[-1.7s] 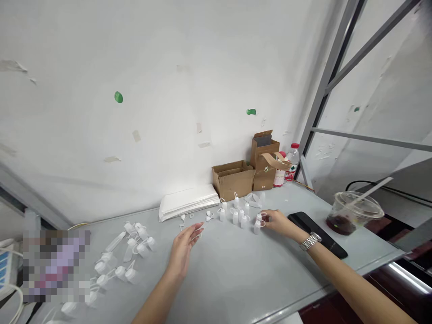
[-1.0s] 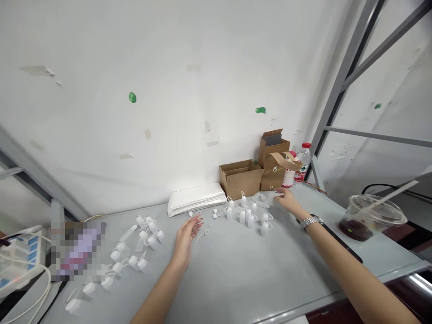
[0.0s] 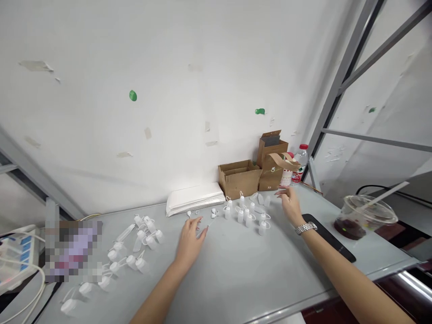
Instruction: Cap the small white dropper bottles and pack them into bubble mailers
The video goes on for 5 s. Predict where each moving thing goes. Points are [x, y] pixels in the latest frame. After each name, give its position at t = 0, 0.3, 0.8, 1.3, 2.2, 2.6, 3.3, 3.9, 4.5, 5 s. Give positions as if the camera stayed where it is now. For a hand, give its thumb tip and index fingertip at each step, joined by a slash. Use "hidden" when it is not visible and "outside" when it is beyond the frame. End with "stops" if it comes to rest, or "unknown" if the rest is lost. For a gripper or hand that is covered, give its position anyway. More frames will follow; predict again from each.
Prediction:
small white dropper bottle: [267, 201] [267, 201] [242, 211] [208, 226] [207, 230] [207, 231] [208, 228] [207, 227] stops
thin plastic cap tether: [204, 230] [204, 230] [203, 226] [193, 223] [204, 220] [205, 221] [200, 218] [198, 216] [194, 220] [194, 217]
left hand: [205, 228]/[204, 219] [206, 230]/[206, 229] [202, 226]/[203, 225] [193, 219]/[192, 219] [204, 222]/[205, 218] [206, 224]/[207, 218] [203, 221]/[207, 220] [205, 224]/[209, 219] [203, 222]/[204, 220] [202, 220]/[206, 216]

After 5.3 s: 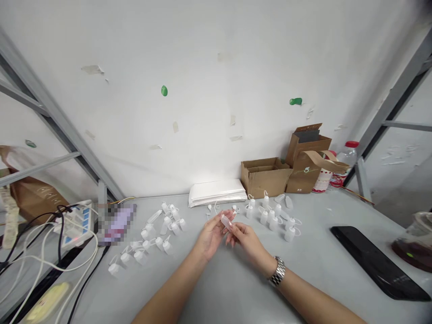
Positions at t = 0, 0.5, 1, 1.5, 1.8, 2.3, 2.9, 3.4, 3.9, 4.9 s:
small white dropper bottle: [227, 222] [229, 223] [229, 225] [227, 222] [228, 223] [227, 225] [228, 223] [227, 222] [226, 221] [233, 214]
thin plastic cap tether: [217, 208] [215, 212] [217, 209] [219, 206] [217, 211] [218, 208] [221, 207] [218, 208] [218, 207] [228, 204]
left hand: [223, 214]/[228, 212] [223, 216]/[227, 212] [225, 217]/[227, 213] [221, 212]/[228, 214] [223, 215]/[227, 211] [224, 217]/[227, 216] [223, 214]/[228, 215] [223, 213]/[230, 214] [223, 213]/[229, 211] [214, 213]/[218, 205]
right hand: [229, 224]/[227, 235] [230, 224]/[230, 233] [228, 230]/[229, 235] [228, 222]/[227, 235] [227, 223]/[229, 235] [228, 224]/[225, 235] [230, 226]/[228, 233] [232, 221]/[226, 231] [231, 223]/[226, 233] [236, 217]/[231, 224]

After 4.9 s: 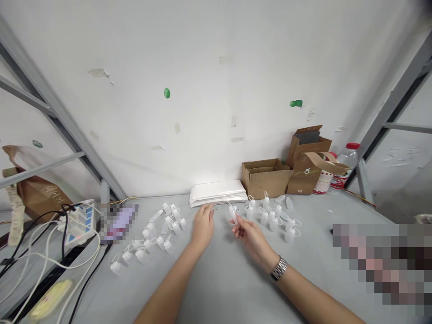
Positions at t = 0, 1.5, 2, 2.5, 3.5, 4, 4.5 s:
small white dropper bottle: [233, 214] [229, 217] [226, 224] [227, 224] [229, 221] stops
thin plastic cap tether: [228, 204] [222, 206] [220, 206] [218, 209] [218, 208] [220, 210] hidden
small white bottle cap: [211, 207] [215, 209] [222, 216] [223, 216] [222, 215] [223, 217] [226, 216]
left hand: [214, 213]/[219, 205] [214, 207]/[214, 206] [220, 212]/[223, 211] [222, 215]/[223, 213] stops
right hand: [236, 217]/[231, 224] [231, 224]/[227, 225] [225, 230]/[226, 230] [226, 230]/[229, 230] [231, 223]/[232, 223] [237, 215]/[233, 228] [237, 215]/[233, 231]

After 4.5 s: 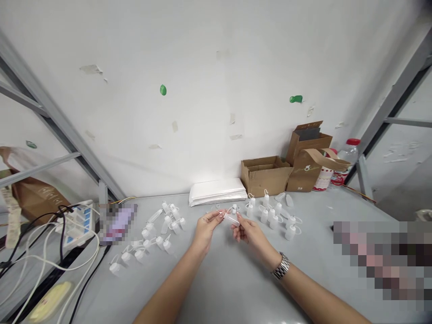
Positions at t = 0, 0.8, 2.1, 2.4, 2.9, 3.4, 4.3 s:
left hand: [223, 214]/[225, 211] [222, 213]/[223, 211] [222, 214]/[225, 213] [226, 216]/[227, 212] [225, 219]/[225, 223] [207, 205]/[208, 203] [215, 209]/[218, 206]
right hand: [236, 214]/[233, 229] [232, 220]/[231, 226] [234, 216]/[233, 236] [233, 219]/[231, 228] [237, 214]/[236, 220] [237, 217]/[235, 219] [233, 223]/[231, 223]

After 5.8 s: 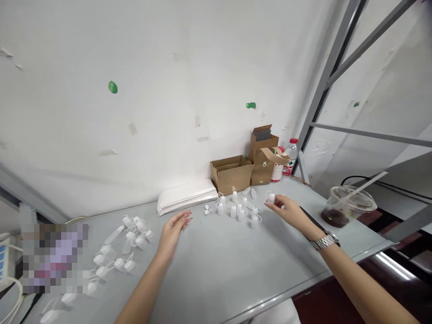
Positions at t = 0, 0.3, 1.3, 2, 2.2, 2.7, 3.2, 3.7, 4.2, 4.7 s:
small white dropper bottle: [271, 200] [263, 213] [261, 212] [269, 208] [271, 204] [198, 228] [198, 228] [198, 228] [198, 226] [206, 226]
small white bottle cap: [272, 196] [262, 210] [261, 209] [269, 206] [271, 201] [198, 224] [198, 224] [198, 224] [198, 223] [206, 223]
small white dropper bottle: [220, 209] [220, 209] [220, 209] [218, 211] [197, 224] [192, 230] [192, 230] [192, 230] [192, 227] [200, 228]
small white dropper bottle: [254, 221] [254, 221] [254, 221] [254, 221] [254, 221] [254, 221] [254, 221] [256, 226] [217, 229] [212, 225]
left hand: [188, 214]/[189, 212] [191, 215]/[190, 213] [222, 217]/[215, 203] [220, 214]/[217, 210] [201, 227]/[199, 221] [193, 235]/[192, 227] [194, 239]/[185, 220] [200, 235]/[184, 217] [202, 234]/[192, 215] [206, 233]/[206, 222]
right hand: [267, 204]/[273, 209] [262, 217]/[263, 219] [284, 213]/[274, 203] [266, 209]/[267, 207] [265, 207]/[264, 202] [202, 230]/[198, 227] [219, 229]/[214, 214] [254, 224]/[261, 219] [217, 233]/[219, 235] [213, 228]/[215, 229]

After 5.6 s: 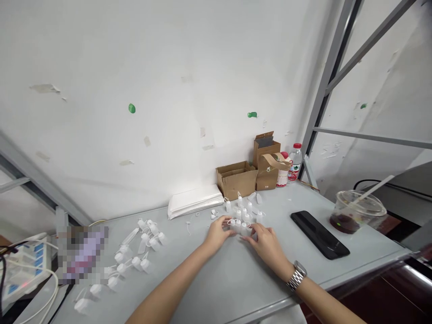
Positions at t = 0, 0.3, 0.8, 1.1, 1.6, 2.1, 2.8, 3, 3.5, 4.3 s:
small white dropper bottle: hidden hidden hidden hidden [132, 233] [95, 257] [111, 258] [111, 259] hidden hidden
small white dropper bottle: [130, 236] [130, 236] hidden hidden hidden hidden hidden hidden [125, 223] [176, 250]
left hand: [235, 235]/[234, 220] [217, 252]/[217, 237] [91, 310]/[98, 290] [95, 247]/[97, 247] [134, 239]/[131, 235] [103, 258]/[97, 256] [115, 266]/[116, 246] [107, 270]/[110, 244] [117, 239]/[116, 225] [123, 286]/[125, 267]
right hand: [245, 233]/[248, 231] [269, 208]/[270, 205] [193, 223]/[187, 220] [145, 233]/[140, 236] [135, 234]/[131, 235] [141, 246]/[137, 251] [140, 249]/[144, 251] [137, 247]/[134, 250] [136, 211]/[136, 214] [174, 257]/[176, 256]

